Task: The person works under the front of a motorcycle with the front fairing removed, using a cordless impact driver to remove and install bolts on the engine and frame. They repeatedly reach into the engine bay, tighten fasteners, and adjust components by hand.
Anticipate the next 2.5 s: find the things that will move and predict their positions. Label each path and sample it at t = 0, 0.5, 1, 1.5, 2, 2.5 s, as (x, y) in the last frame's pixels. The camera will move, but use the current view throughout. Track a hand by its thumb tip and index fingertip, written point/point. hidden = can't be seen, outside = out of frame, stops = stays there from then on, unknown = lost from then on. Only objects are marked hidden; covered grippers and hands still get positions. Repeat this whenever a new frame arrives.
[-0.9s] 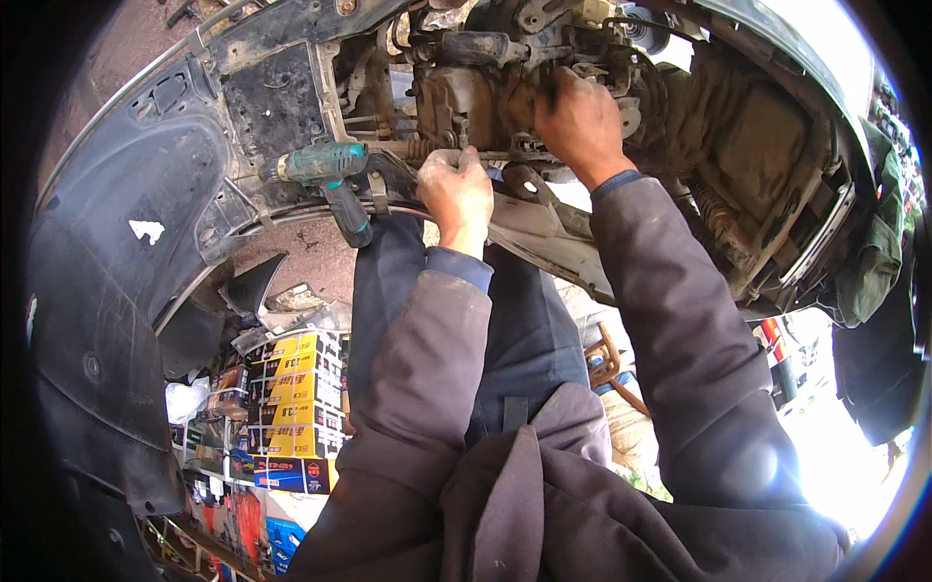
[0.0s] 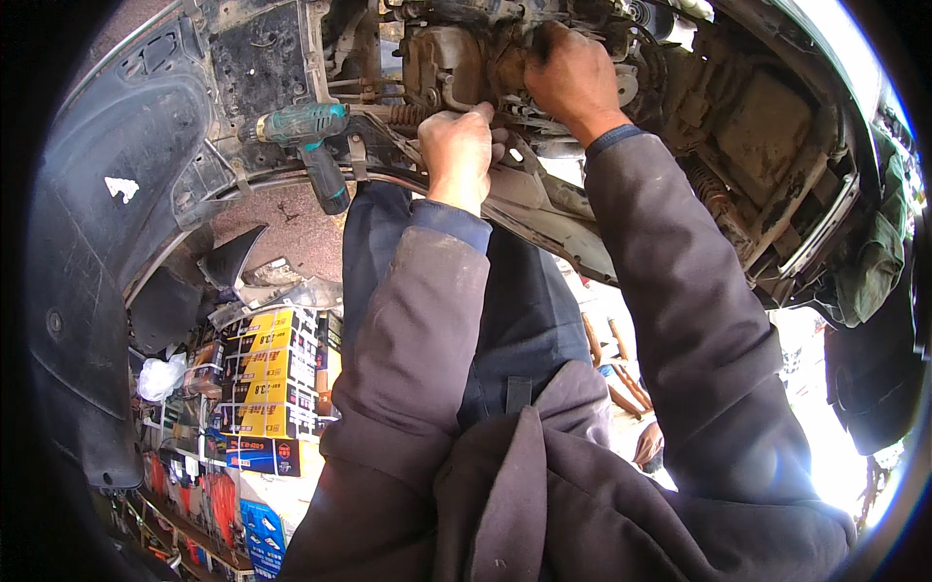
left hand: (491, 113)/(491, 114) (490, 105)/(490, 106) (507, 109)/(502, 116) (493, 108)/(484, 115) (472, 103)/(453, 96) (371, 123)/(366, 115)
right hand: (526, 50)/(542, 45) (540, 124)/(548, 119) (539, 125)/(545, 122) (527, 190)/(528, 181) (558, 296)/(562, 277) (528, 305)/(528, 295)

